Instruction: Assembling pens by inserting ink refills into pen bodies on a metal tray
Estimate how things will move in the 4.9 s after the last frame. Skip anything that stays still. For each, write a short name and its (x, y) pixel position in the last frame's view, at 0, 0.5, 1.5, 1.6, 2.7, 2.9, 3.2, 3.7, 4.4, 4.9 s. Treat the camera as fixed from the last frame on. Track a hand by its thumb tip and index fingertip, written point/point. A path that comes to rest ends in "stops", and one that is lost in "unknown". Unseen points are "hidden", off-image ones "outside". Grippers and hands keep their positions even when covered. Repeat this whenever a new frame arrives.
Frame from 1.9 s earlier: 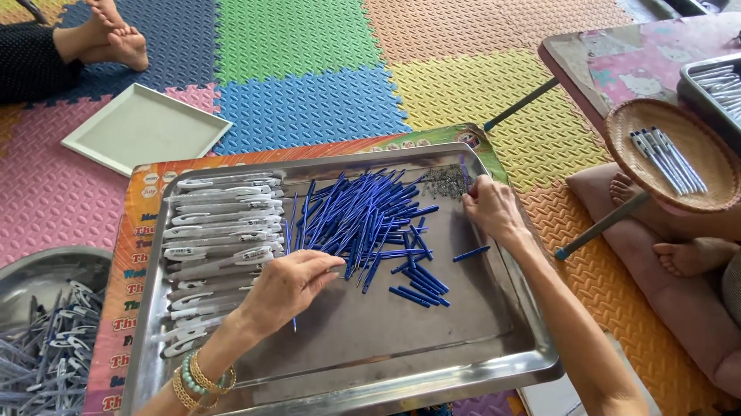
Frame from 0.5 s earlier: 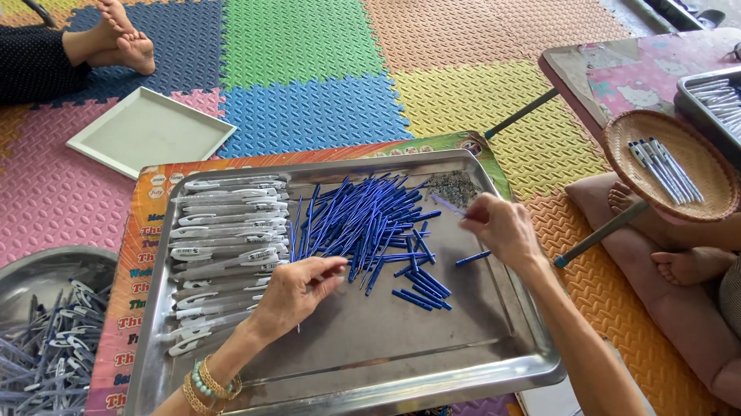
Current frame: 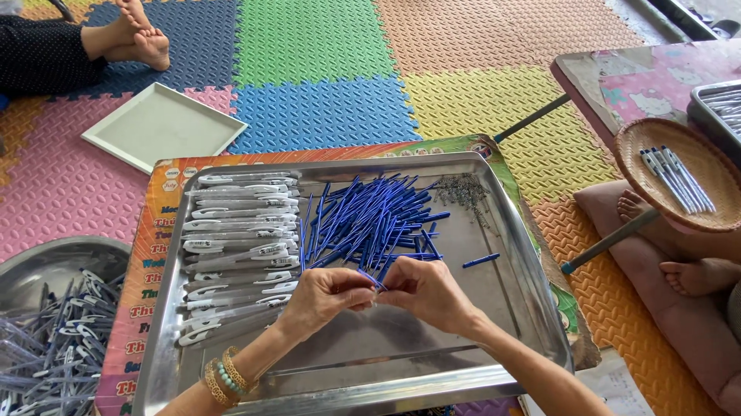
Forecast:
blue ink refill: (370, 278) (408, 263) (391, 267) (389, 271) (393, 281) (405, 273) (399, 275) (402, 282) (399, 259) hidden
clear pen barrel with white clip: hidden hidden hidden hidden hidden hidden (243, 330) (310, 312) (338, 288) (332, 274)
left hand: (372, 295)/(375, 284) (348, 283)/(353, 278) (358, 305)/(366, 301) (353, 298)/(359, 293) (352, 296)/(357, 283) (293, 309)/(295, 293) (264, 321)/(274, 319) (317, 318)/(324, 302) (348, 289)/(362, 275) (341, 276)/(352, 258)
right hand: (377, 300)/(383, 289) (397, 276)/(393, 261) (378, 286)/(384, 284) (376, 291)/(383, 292) (364, 292)/(369, 286) (381, 281)/(384, 274) (376, 286)/(373, 285) (375, 294)/(383, 287) (372, 272)/(378, 264) (387, 280)/(380, 280)

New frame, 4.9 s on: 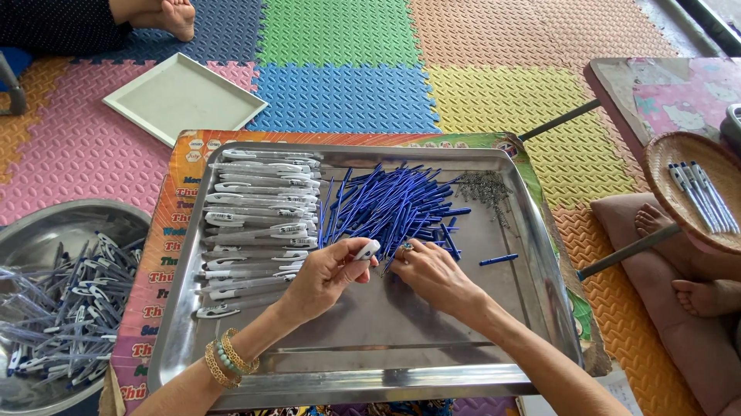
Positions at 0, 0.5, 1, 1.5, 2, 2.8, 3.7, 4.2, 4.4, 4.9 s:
clear pen barrel with white clip: (354, 259) (356, 262) (360, 272) (358, 273) (358, 273) (359, 274) (358, 273) (358, 272) (359, 268) (354, 265)
left hand: (363, 262)/(375, 245) (364, 266)/(376, 249) (369, 276)/(384, 260) (369, 279)/(386, 261) (372, 278)/(388, 258) (372, 281)/(382, 261) (371, 280)/(380, 261) (370, 282)/(378, 258) (369, 280)/(378, 255) (365, 275)/(372, 251)
right hand: (403, 271)/(396, 270) (413, 255)/(400, 242) (409, 265)/(399, 268) (406, 262)/(397, 267) (402, 254)/(395, 245) (400, 257)/(395, 246) (400, 260)/(395, 250) (391, 261)/(397, 242) (384, 281)/(386, 245) (394, 266)/(386, 245)

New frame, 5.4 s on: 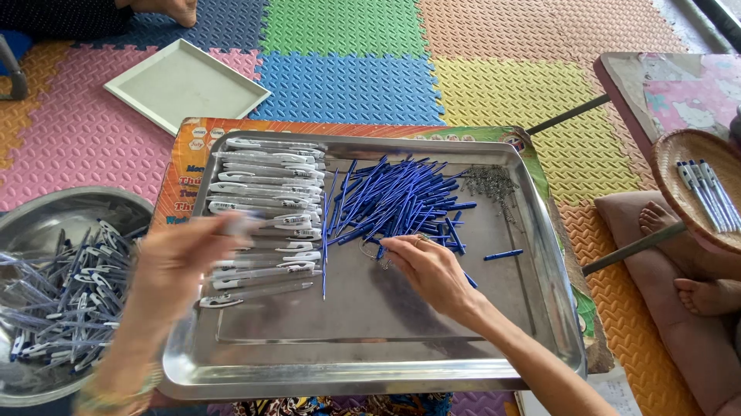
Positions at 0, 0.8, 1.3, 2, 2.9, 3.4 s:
blue ink refill: (324, 259) (324, 259) (324, 262) (360, 299) stops
blue ink refill: hidden hidden hidden hidden (429, 281) (459, 248)
left hand: (235, 246)/(238, 215) (58, 259)/(19, 240) (320, 279)/(330, 279) (371, 297)/(369, 287) (376, 270)/(383, 270) (397, 272)/(406, 263)
right hand: (391, 258)/(385, 241) (393, 248)/(383, 240) (392, 262)/(396, 255) (406, 278)/(396, 261) (448, 286)/(437, 283) (447, 256)/(447, 251)

